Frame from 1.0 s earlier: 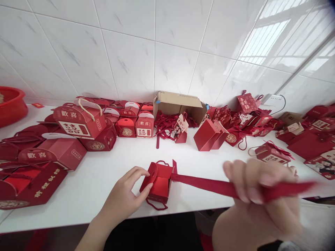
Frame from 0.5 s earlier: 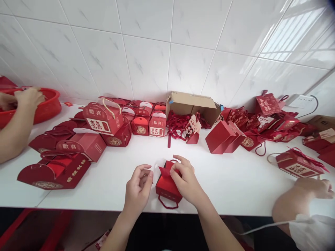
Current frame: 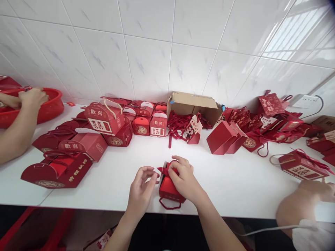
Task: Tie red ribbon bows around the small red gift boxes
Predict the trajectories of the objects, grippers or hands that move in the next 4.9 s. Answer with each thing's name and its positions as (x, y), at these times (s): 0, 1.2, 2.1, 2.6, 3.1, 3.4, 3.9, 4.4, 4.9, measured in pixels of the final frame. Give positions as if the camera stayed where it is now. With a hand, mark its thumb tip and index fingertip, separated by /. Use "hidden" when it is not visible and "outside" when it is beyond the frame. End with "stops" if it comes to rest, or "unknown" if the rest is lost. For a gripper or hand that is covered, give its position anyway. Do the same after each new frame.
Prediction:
small red gift box with cord handles: (171, 185) (176, 183) (175, 179) (174, 176) (173, 187) stops
red satin ribbon: (165, 169) (179, 177) (165, 173) (163, 168) (173, 175) (176, 177) (176, 179) (178, 184) (180, 187)
left hand: (156, 173)/(155, 172) (170, 172)/(165, 180) (160, 184)/(163, 173) (157, 169)/(158, 158) (141, 168)/(146, 162) (141, 156)/(151, 153) (169, 140)/(171, 134) (173, 138)/(174, 138) (177, 137)/(179, 139)
right hand: (171, 170)/(169, 177) (191, 177)/(193, 182) (194, 176)/(183, 177) (195, 164)/(186, 162) (211, 172)/(209, 169) (214, 161)/(216, 155) (208, 142)/(203, 144) (217, 139)/(209, 140) (209, 138)/(204, 136)

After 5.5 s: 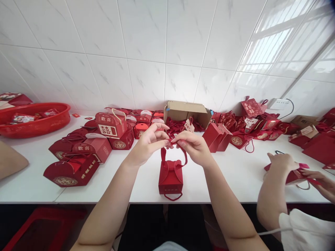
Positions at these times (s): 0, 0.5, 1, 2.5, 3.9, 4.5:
small red gift box with cord handles: (171, 178) (171, 178) (171, 178) (177, 180) (179, 177) (178, 182)
red satin ribbon: (172, 146) (172, 139) (172, 169) (176, 175) (178, 169) (178, 168)
left hand: (171, 140)/(169, 129) (165, 135)/(163, 126) (133, 175)/(132, 172) (168, 172)/(158, 182) (171, 169)/(171, 177) (173, 172)/(180, 167)
right hand: (179, 140)/(168, 142) (185, 141)/(176, 137) (211, 174)/(211, 174) (186, 173)/(193, 183) (187, 167)/(185, 170) (179, 172)/(179, 175)

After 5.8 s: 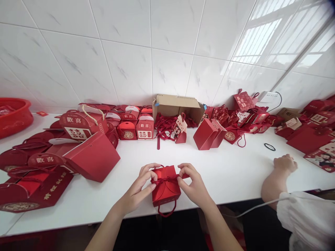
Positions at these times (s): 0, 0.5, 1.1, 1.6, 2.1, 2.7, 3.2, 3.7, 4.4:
small red gift box with cord handles: (165, 186) (162, 186) (158, 184) (157, 186) (149, 191) (201, 187) (234, 152) stops
red satin ribbon: (166, 179) (164, 177) (160, 176) (160, 180) (155, 187) (209, 183) (243, 148) stops
red and white gift box with cartoon couple: (180, 130) (180, 130) (180, 130) (180, 130) (180, 130) (180, 130) (180, 130) (175, 130) (147, 165)
left hand: (154, 182)/(156, 186) (147, 173)/(149, 173) (146, 175)/(144, 179) (146, 187)/(144, 185) (141, 194)/(139, 180) (145, 194)/(141, 181) (146, 194)/(142, 182) (144, 191)/(138, 181) (154, 174)/(137, 158)
right hand: (180, 179)/(181, 182) (183, 187)/(185, 190) (176, 189)/(178, 183) (165, 206)/(169, 171) (157, 215)/(165, 173) (205, 201)/(213, 179) (193, 138)/(192, 139) (185, 127)/(183, 132) (148, 185)/(146, 185)

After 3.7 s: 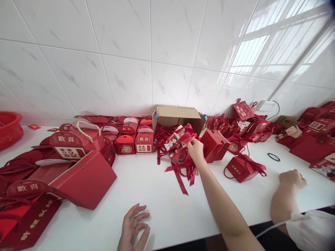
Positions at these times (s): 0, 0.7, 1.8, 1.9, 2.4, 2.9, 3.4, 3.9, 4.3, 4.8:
red and white gift box with cartoon couple: (177, 143) (148, 188) (128, 178) stops
bunch of red ribbons: (183, 157) (183, 157) (183, 124) (186, 107) (146, 195) (146, 204) (150, 198) (152, 201) (150, 199) (150, 203)
small red packet: hidden hidden hidden hidden hidden hidden (279, 150) outside stops
left hand: (145, 222)/(138, 206) (155, 197)/(136, 178) (146, 212)/(129, 207) (149, 209)/(134, 199) (126, 202)/(149, 177) (145, 201)/(145, 193) (146, 200)/(145, 191) (148, 201)/(146, 190) stops
right hand: (188, 140)/(186, 146) (150, 216)/(148, 215) (191, 103)/(189, 105) (192, 90)/(192, 95) (154, 180)/(148, 183) (172, 152)/(174, 150) (207, 134)/(208, 130) (176, 162)/(173, 159) (178, 162)/(175, 161) (167, 184)/(162, 165)

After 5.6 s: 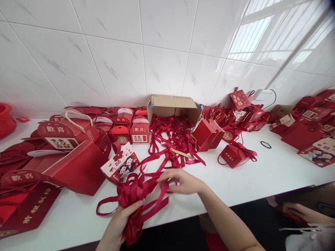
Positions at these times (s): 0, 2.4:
right hand: (169, 186)/(156, 183) (144, 207)/(142, 209)

